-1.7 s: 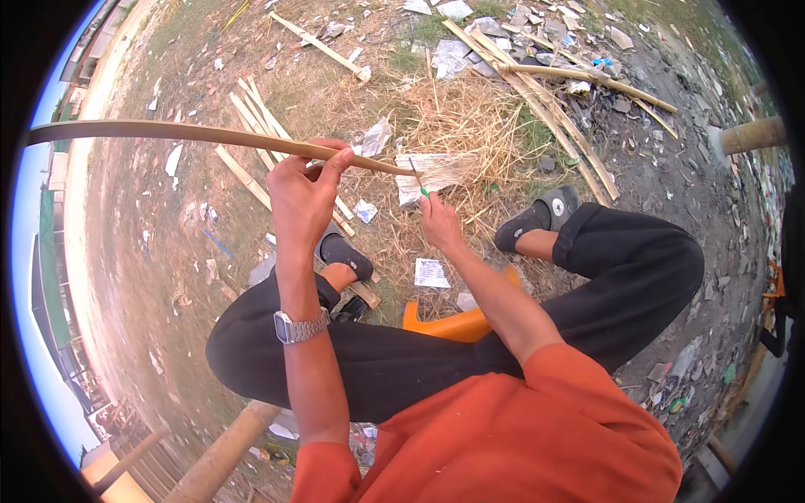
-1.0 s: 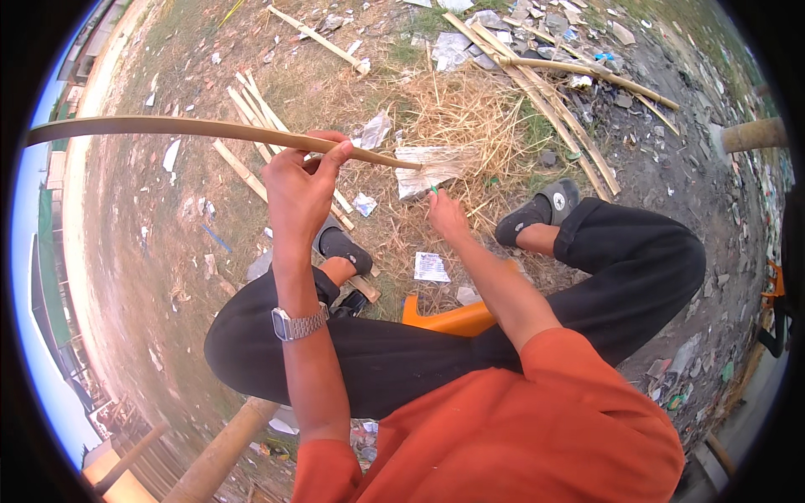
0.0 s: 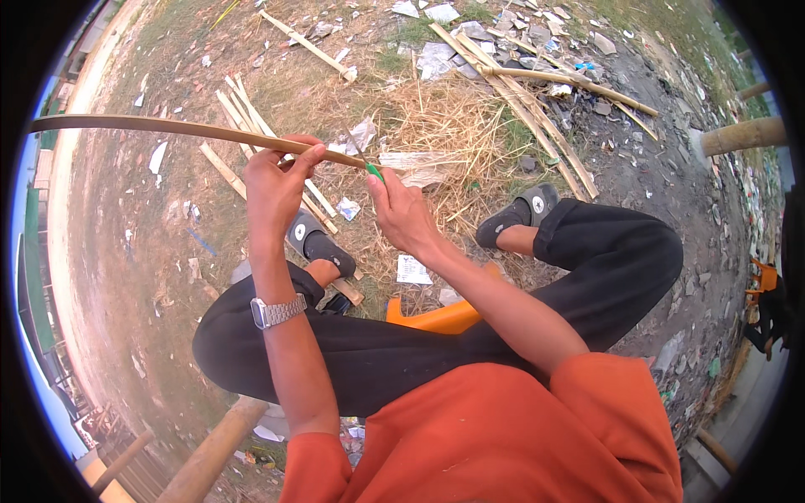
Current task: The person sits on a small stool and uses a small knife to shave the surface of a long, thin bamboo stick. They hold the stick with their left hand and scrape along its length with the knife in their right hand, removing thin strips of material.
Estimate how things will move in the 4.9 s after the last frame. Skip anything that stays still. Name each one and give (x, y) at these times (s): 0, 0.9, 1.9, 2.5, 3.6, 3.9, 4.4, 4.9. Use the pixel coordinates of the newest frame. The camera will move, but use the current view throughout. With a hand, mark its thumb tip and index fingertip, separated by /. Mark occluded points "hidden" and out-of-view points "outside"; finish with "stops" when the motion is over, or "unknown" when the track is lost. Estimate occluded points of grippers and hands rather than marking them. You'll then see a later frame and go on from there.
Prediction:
long thin bamboo stick: (216, 132) (235, 94) (240, 89) (207, 154) (219, 133) (220, 125) (216, 108) (218, 96)
small green-handled knife: (371, 169) (382, 175) (408, 184) (369, 189) (386, 184) (397, 184) (394, 168) (423, 188)
left hand: (323, 146)/(318, 145) (345, 145)/(343, 141) (352, 136)/(349, 132) (340, 177)/(339, 167) (348, 165)/(344, 157) (346, 161)/(342, 152) (342, 147)/(339, 141) (359, 161)/(355, 153)
right hand: (372, 180)/(380, 188) (382, 190)/(390, 199) (405, 191)/(413, 198) (371, 191)/(373, 220) (389, 186)/(388, 213) (398, 187)/(399, 211) (395, 171)/(402, 191) (425, 188)/(433, 205)

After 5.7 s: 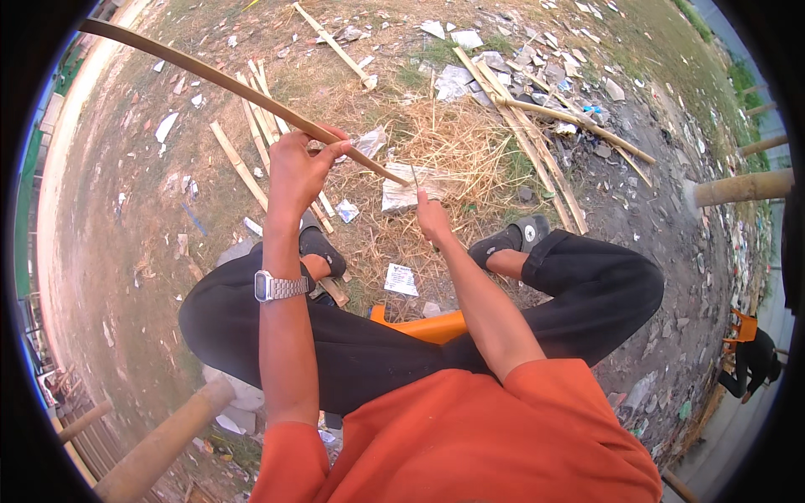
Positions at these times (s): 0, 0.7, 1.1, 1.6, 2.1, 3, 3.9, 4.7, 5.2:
long thin bamboo stick: (249, 93) (246, 82) (268, 78) (261, 76) (261, 84) (251, 103) (254, 73) (273, 82) (272, 88)
small green-handled knife: (419, 189) (396, 194) (390, 188) (393, 185) (401, 201) (406, 168) (390, 189) stops
left hand: (349, 147)/(345, 141) (367, 154)/(363, 147) (374, 146)/(370, 141) (375, 142)/(371, 137) (372, 140)/(366, 136) (356, 154)/(354, 146) (367, 151)/(366, 142) (368, 147)/(366, 141) (371, 142)/(367, 135)
right hand: (422, 189)/(420, 214) (397, 191)/(390, 224) (395, 192)/(388, 221) (403, 193)/(397, 219) (406, 201)/(398, 222) (414, 174)/(410, 213) (392, 188)/(388, 227) (401, 194)/(394, 223) (404, 193)/(399, 220)

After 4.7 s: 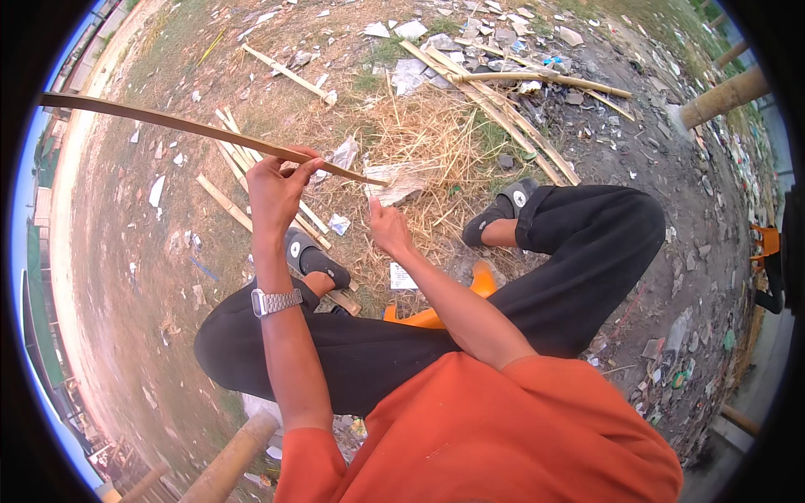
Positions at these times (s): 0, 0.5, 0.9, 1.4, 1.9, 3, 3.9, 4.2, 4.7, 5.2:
long thin bamboo stick: (219, 135) (219, 140) (223, 138) (216, 138) (194, 136) (182, 140) (177, 150) (174, 161) (176, 235) (286, 307)
small green-handled knife: (372, 196) (370, 195) (390, 197) (395, 200) (362, 165) (358, 192) (357, 191) (353, 191) (355, 190) (371, 204)
left hand: (317, 163)/(314, 158) (318, 158)/(313, 153) (318, 157)/(316, 152) (314, 157)/(308, 154) (303, 159)/(298, 158) (306, 161)/(302, 161) (310, 167)/(302, 170) (311, 174)/(302, 176) (335, 190)/(321, 193) (348, 214)/(333, 222)
right hand: (373, 196)/(378, 225) (378, 194)/(383, 221) (388, 195)/(392, 217) (396, 199)/(408, 215) (364, 165)/(371, 191) (354, 189)/(362, 218) (356, 193)/(363, 217) (357, 191)/(367, 215) (360, 188)/(371, 214) (369, 207)/(386, 229)

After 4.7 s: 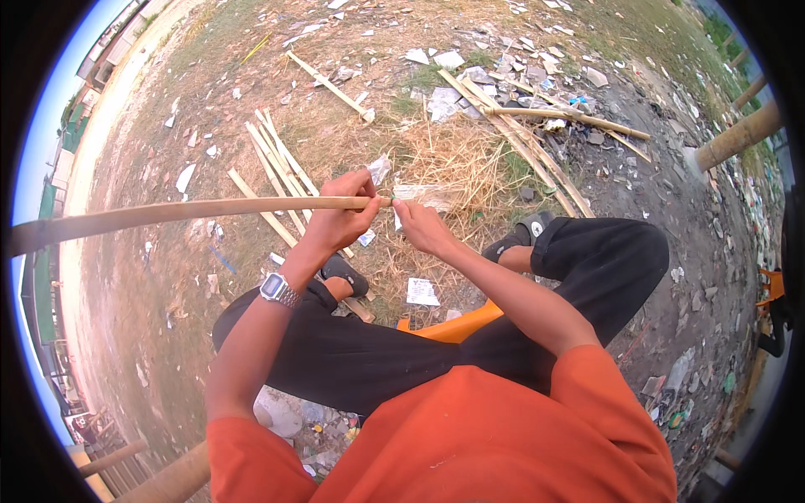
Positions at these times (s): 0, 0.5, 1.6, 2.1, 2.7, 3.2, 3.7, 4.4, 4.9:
long thin bamboo stick: (220, 207) (316, 295) (261, 267) (258, 257) (251, 234) (248, 209) (244, 182) (251, 150) (254, 160)
small green-handled knife: (392, 201) (406, 216) (395, 218) (392, 216) (400, 216) (402, 214) (409, 216) (401, 205) (401, 208)
left hand: (380, 195)/(366, 195) (388, 219)/(371, 225) (378, 214)/(361, 222) (377, 211)/(357, 221) (375, 204)/(358, 211) (372, 202)/(363, 201) (371, 188)/(353, 194) (373, 184)/(359, 184) (377, 190)/(366, 189)
right hand: (398, 199)/(403, 225) (404, 218)/(416, 241) (400, 223)/(412, 243) (396, 223)/(413, 244) (408, 220)/(420, 248) (406, 217)/(419, 248) (407, 216)/(417, 239) (401, 212)/(407, 219) (405, 215)/(410, 224)

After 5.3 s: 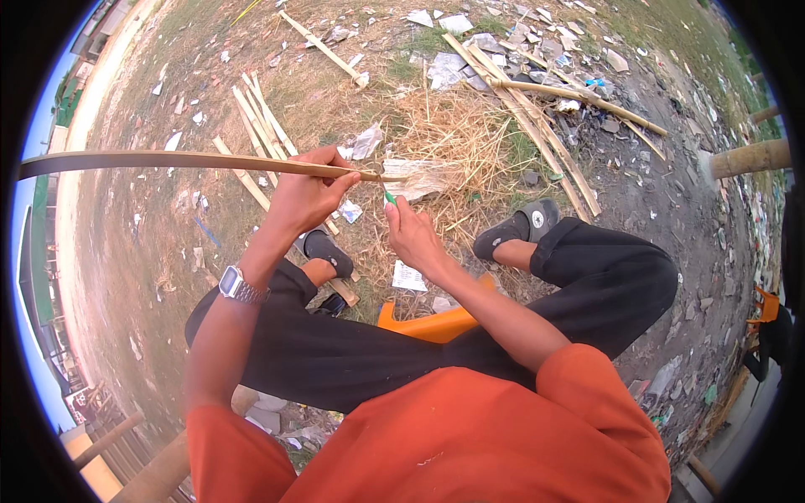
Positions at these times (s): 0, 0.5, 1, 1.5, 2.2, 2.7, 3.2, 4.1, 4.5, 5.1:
long thin bamboo stick: (216, 160) (226, 151) (225, 131) (216, 130) (218, 145) (224, 138) (224, 137) (225, 122) (220, 131) (247, 118)
small green-handled knife: (389, 196) (384, 189) (396, 184) (400, 192) (377, 185) (381, 188) (392, 191) (404, 192) (381, 175) (405, 188)
left hand: (354, 176)/(339, 177) (357, 169)/(341, 170) (355, 164)/(341, 167) (351, 163)/(338, 167) (354, 168)/(341, 172) (356, 164)/(342, 170) (360, 166)/(346, 170) (350, 154)/(336, 159) (340, 155)/(326, 161) (342, 154)/(329, 159)
right hand: (387, 206)/(393, 210) (387, 203)/(394, 208) (393, 191)/(398, 205) (398, 196)/(400, 215) (384, 209)/(395, 205) (386, 209)/(398, 206) (394, 210)/(405, 208) (404, 206)/(411, 200) (391, 194)/(401, 189) (403, 198)/(414, 199)

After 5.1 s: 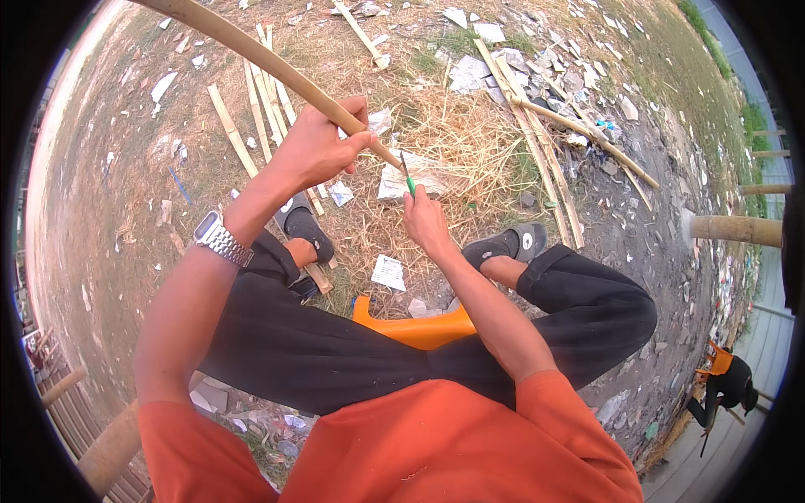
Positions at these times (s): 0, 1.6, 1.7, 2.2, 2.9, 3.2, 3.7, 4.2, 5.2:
long thin bamboo stick: (277, 67) (257, 78) (261, 78) (254, 98) (220, 129) (214, 104) (225, 91) (255, 60) (244, 82)
small green-handled knife: (410, 184) (412, 186) (414, 186) (415, 187) (406, 182) (420, 182) (428, 209) (416, 186) (400, 181)
left hand: (374, 135)/(356, 137) (369, 133)/(352, 137) (370, 135)/(354, 138) (358, 148)/(346, 146) (342, 169)/(333, 163) (341, 161)/(340, 151) (336, 142)/(339, 140) (368, 127)/(338, 134) (360, 123)/(341, 139)
right hand: (406, 193)/(416, 196) (410, 198)/(418, 197) (413, 197)/(421, 197) (413, 196)/(421, 198) (412, 197)/(413, 196) (417, 189)/(427, 192) (424, 219)/(435, 216) (407, 195)/(413, 201) (397, 187)/(405, 192)

